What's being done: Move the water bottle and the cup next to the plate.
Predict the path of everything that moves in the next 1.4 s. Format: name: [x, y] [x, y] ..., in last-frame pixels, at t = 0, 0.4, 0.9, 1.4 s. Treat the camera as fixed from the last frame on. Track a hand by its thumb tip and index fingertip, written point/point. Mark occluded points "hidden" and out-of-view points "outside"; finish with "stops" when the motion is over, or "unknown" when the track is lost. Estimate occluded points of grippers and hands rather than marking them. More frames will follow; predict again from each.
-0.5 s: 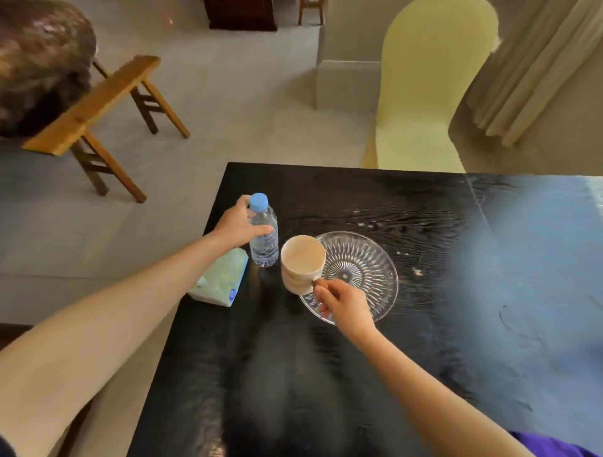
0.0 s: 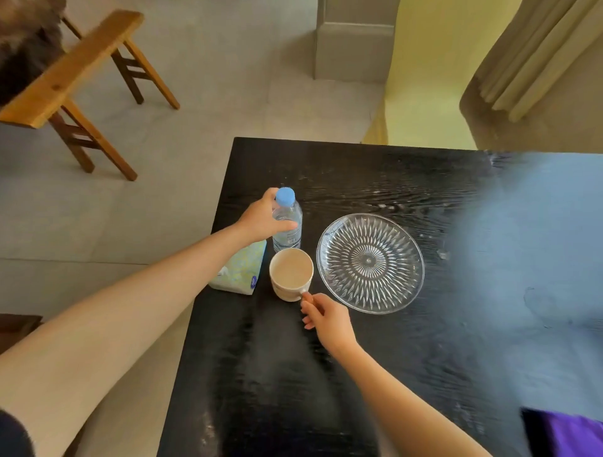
left hand: [296, 223]/[283, 191] [296, 224]/[285, 193] [276, 222]/[261, 196] [250, 286]/[225, 257]
right hand: [306, 302]/[303, 309] [312, 287]/[308, 287] [330, 290]/[325, 280] [354, 330]/[361, 315]

